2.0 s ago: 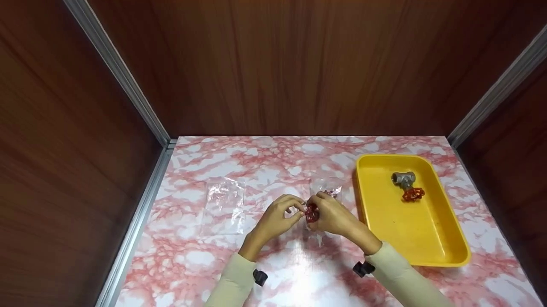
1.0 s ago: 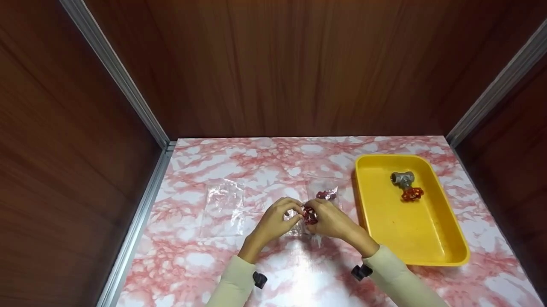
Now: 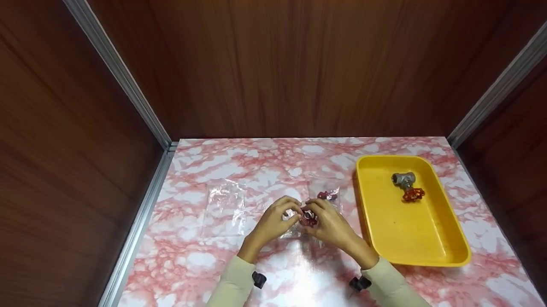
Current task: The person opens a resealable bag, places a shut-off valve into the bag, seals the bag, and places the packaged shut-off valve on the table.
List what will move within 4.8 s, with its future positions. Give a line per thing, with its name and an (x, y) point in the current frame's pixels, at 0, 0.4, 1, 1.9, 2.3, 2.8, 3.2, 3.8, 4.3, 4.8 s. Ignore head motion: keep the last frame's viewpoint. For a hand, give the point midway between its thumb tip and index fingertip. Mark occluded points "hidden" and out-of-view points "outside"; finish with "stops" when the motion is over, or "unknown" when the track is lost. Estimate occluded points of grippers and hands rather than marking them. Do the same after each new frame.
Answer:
clear resealable plastic bag: (296, 224) (300, 223) (302, 222) (303, 222) (304, 221) (306, 220) (306, 219) (305, 217) stops
left hand: (306, 212) (305, 197) (308, 200) (303, 200) (300, 198) (296, 197) (293, 195) (290, 190) stops
right hand: (307, 216) (307, 216) (310, 217) (321, 215) (325, 211) (329, 205) (330, 199) (330, 194) stops

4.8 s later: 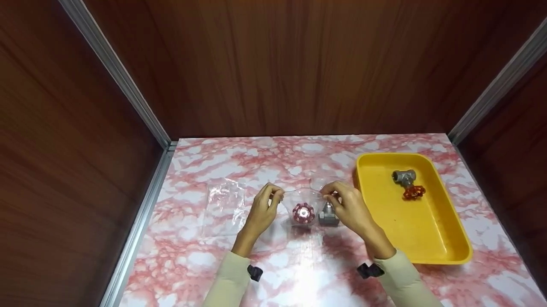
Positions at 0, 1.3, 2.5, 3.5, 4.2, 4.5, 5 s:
right hand: (327, 192) (306, 197) (292, 191) (294, 191) (299, 192) stops

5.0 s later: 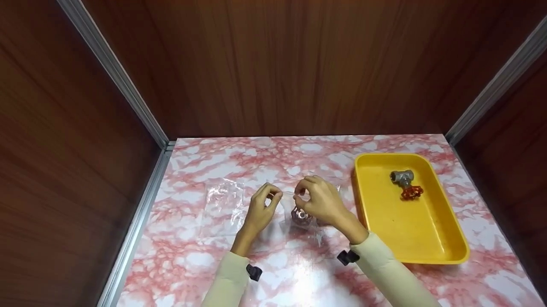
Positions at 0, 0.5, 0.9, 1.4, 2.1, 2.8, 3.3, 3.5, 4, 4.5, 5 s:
right hand: (302, 193) (303, 193) (307, 195) (307, 194) (313, 195) (317, 197) (316, 196) (317, 196) (321, 197) (324, 198) (328, 197)

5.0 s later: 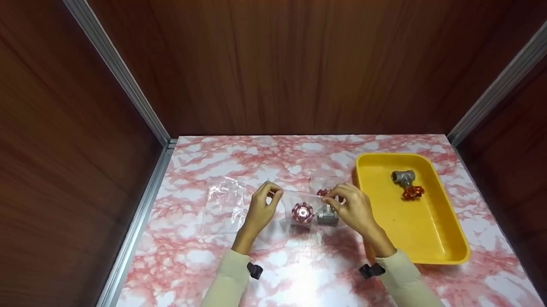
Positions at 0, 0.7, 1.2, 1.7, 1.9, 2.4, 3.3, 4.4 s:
clear resealable plastic bag: (303, 211) (304, 211) (304, 210) (304, 210) (304, 209) (304, 208) (303, 208) (296, 203)
left hand: (288, 189) (287, 189) (287, 189) (286, 188) (287, 187) (299, 207) (300, 205) (294, 200)
right hand: (329, 196) (327, 197) (315, 211) (314, 209) (314, 210) (314, 209) (313, 209) (306, 202)

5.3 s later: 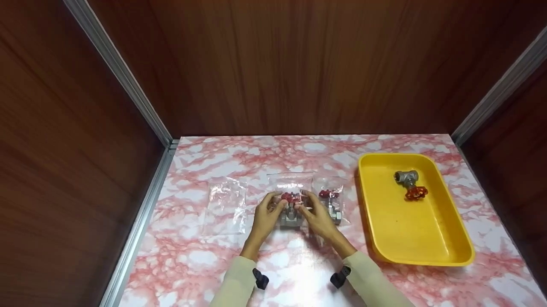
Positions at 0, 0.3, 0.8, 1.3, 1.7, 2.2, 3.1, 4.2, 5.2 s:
left hand: (289, 194) (288, 192) (288, 189) (288, 188) (287, 189) (288, 189) (286, 189) (273, 189) (254, 189)
right hand: (302, 196) (300, 194) (301, 190) (300, 189) (300, 189) (300, 189) (300, 189) (304, 187) (285, 190)

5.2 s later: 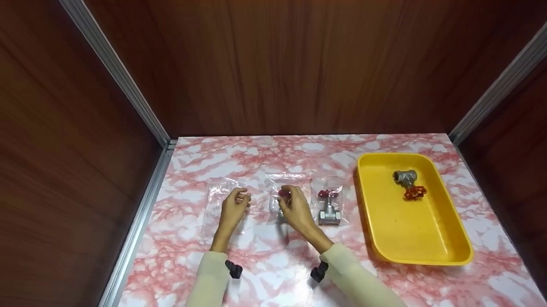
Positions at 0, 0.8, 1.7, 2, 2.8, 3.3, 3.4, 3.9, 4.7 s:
empty clear resealable plastic bag: (224, 206) (224, 206) (224, 206) (226, 206) (229, 211) (231, 213) (231, 213) (233, 213) (239, 213)
left hand: (253, 190) (232, 194) (217, 194) (214, 197) (213, 199) (214, 200) (214, 200) (217, 199) (225, 197)
right hand: (285, 191) (269, 198) (257, 205) (254, 207) (252, 207) (253, 206) (254, 206) (256, 203) (261, 198)

